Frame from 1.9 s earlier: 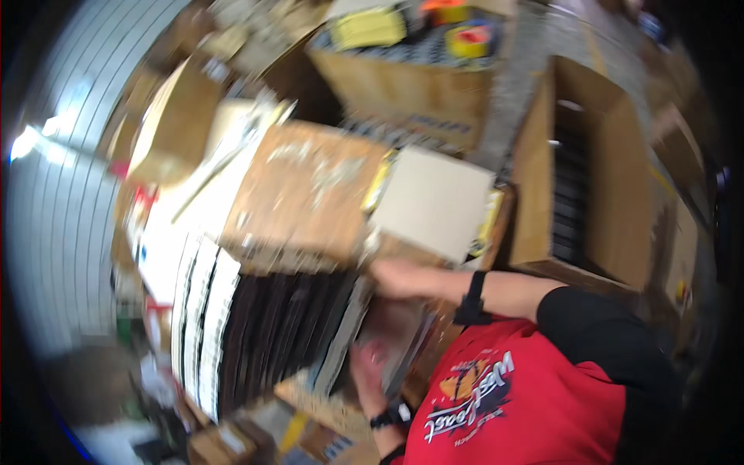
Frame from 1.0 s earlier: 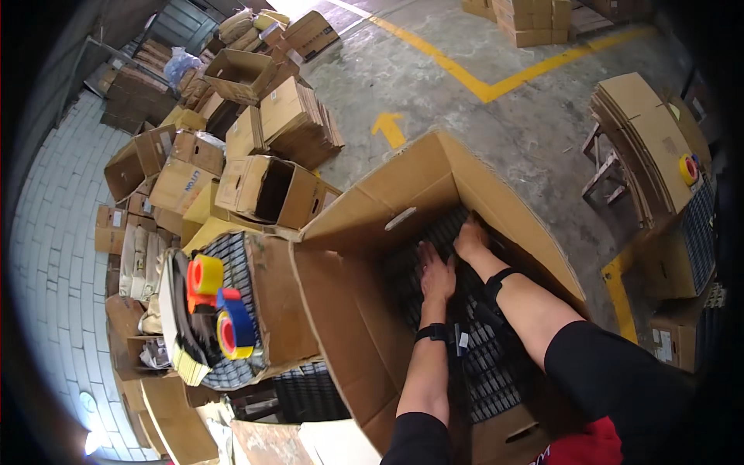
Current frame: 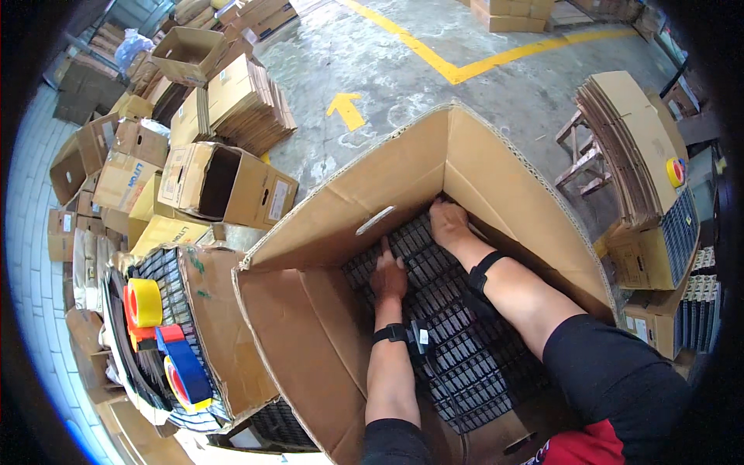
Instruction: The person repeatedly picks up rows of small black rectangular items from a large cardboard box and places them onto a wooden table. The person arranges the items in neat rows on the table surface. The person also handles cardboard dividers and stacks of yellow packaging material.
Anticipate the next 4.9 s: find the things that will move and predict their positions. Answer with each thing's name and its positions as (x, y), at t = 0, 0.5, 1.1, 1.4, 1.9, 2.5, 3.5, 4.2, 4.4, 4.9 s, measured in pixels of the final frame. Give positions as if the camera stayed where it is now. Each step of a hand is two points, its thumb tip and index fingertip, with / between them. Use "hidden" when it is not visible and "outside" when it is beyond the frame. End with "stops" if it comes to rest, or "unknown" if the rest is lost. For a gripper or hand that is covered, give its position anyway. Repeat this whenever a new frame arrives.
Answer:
row of small black boxes: (413, 232) (404, 241) (411, 239) (399, 254) hidden outside outside stops
left hand: (397, 261)/(380, 240) (396, 256)/(384, 237) (393, 258)/(375, 254) (347, 285)/(337, 272) unknown
right hand: (435, 216)/(434, 213) (427, 217)/(425, 219) (435, 243)/(438, 210) (432, 251)/(447, 212) unknown

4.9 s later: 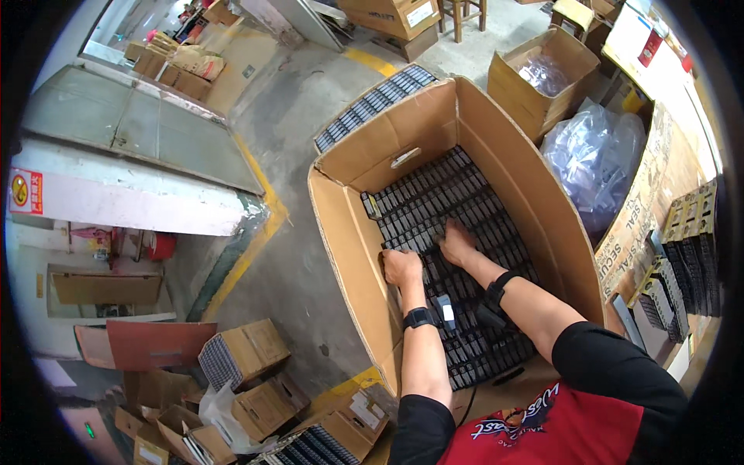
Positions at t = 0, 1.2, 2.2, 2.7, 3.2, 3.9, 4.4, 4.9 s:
row of small black boxes: (418, 241) (671, 341) (669, 331) hidden hidden hidden hidden hidden
left hand: (404, 251)/(391, 257) (652, 325)/(652, 317) (655, 330)/(666, 316) (433, 260)/(421, 245) (414, 293)/(401, 281) (419, 299)/(408, 285) (431, 291)/(407, 284) (425, 288)/(405, 281)
right hand: (438, 239)/(449, 226) (668, 357)/(667, 352) (657, 355)/(673, 338) (633, 290)/(637, 259) (450, 297)/(471, 262) (443, 297)/(465, 254) (443, 295)/(463, 257) (447, 286)/(465, 239)

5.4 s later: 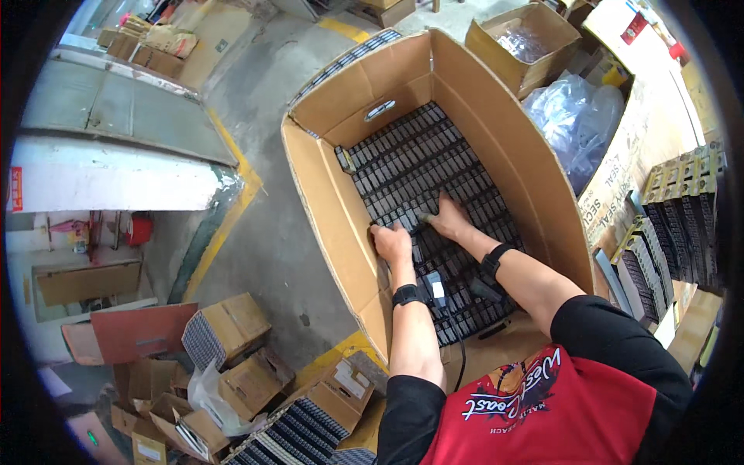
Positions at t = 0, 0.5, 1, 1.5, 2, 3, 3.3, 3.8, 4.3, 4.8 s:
row of small black boxes: (407, 217) (489, 112) (622, 286) (612, 284) (613, 283) (621, 269) stops
left hand: (395, 221)/(377, 227) (503, 135)/(462, 114) (614, 276)/(611, 259) (613, 264)/(606, 248) (620, 262)/(616, 243) (622, 230)/(618, 210) (695, 327)/(697, 314) (598, 429)/(598, 425) (595, 417)/(595, 415) (590, 421)/(595, 417)
right hand: (421, 216)/(439, 195) (574, 157)/(607, 120) (622, 315)/(636, 302) (624, 310)/(630, 303) (620, 308)/(626, 298) (632, 300)/(626, 301) (645, 414)/(643, 410) (569, 429)/(568, 429) (575, 434)/(574, 432) (579, 434)/(574, 435)

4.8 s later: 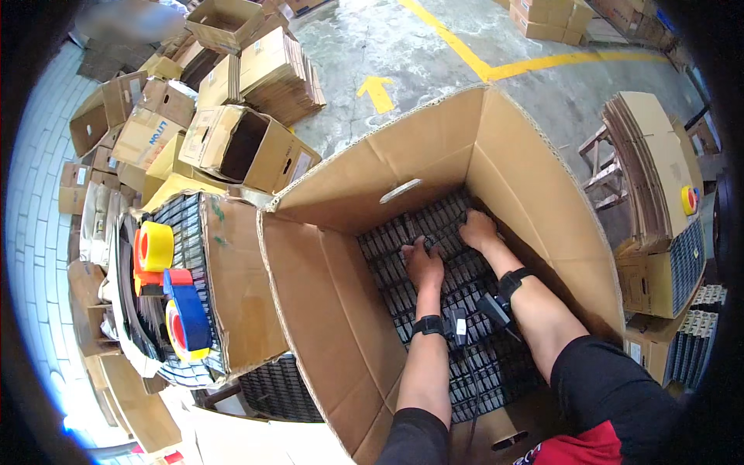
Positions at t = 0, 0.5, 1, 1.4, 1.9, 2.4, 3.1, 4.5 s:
row of small black boxes: (445, 238) (394, 236) outside outside outside outside outside hidden
flat cardboard sheet with yellow flaps: (296, 445) (296, 445) (296, 445) (296, 445) (296, 445) (296, 445) (296, 445) (339, 445)
left hand: (434, 249)/(418, 239) (335, 281)/(306, 277) outside outside outside outside outside outside
right hand: (462, 225)/(467, 217) (460, 203)/(461, 152) outside outside outside outside outside (296, 443)/(288, 443)

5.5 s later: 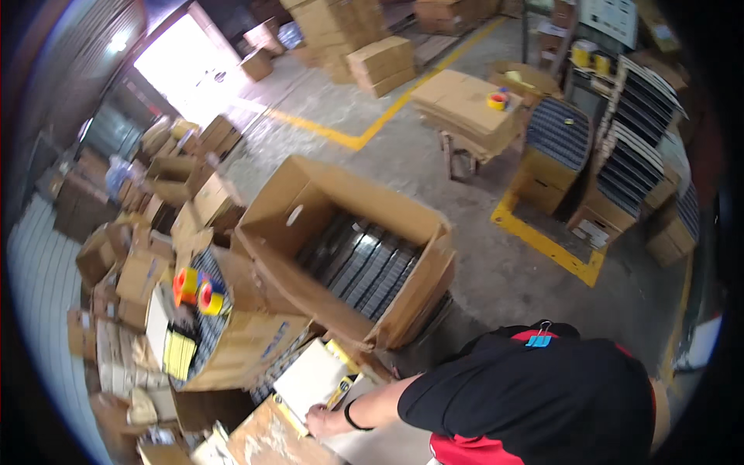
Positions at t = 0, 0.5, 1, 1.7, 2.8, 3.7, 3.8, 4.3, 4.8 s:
flat cardboard sheet with yellow flaps: (378, 436) (449, 450) (444, 457) outside outside outside outside outside outside
left hand: (391, 419)/(393, 414) outside outside outside outside (480, 464)/outside outside unknown
right hand: (320, 425)/(319, 420) (407, 434)/(399, 435) (394, 447)/(389, 450) (386, 462)/(377, 462) (411, 416)/(414, 425) outside (415, 464)/outside outside (617, 409)/(613, 413)

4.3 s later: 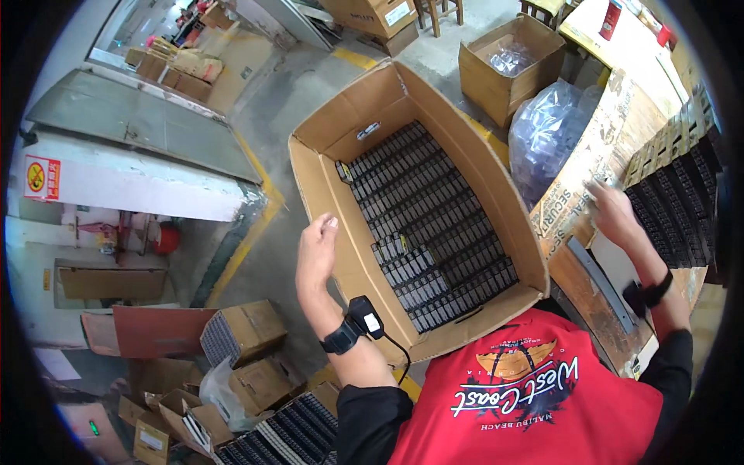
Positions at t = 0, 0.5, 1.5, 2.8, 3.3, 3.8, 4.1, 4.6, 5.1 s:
row of small black boxes: (405, 250) (409, 254) (416, 262) (419, 262) (421, 259) (421, 259) (420, 262) (420, 259) (423, 256)
left hand: (332, 220)/(328, 216) (325, 322)/(320, 303) (389, 262)/(388, 254) (391, 269)/(393, 271) (407, 274)/(402, 266) (418, 272)/(414, 264) (435, 277)/(434, 274) (404, 271)/(394, 258) (408, 268)/(399, 261)
right hand: (592, 209)/(588, 195) (384, 255)/(383, 242) (443, 234)/(447, 225) (441, 255)/(452, 235) (447, 252)/(455, 232) (444, 254)/(458, 241) stops

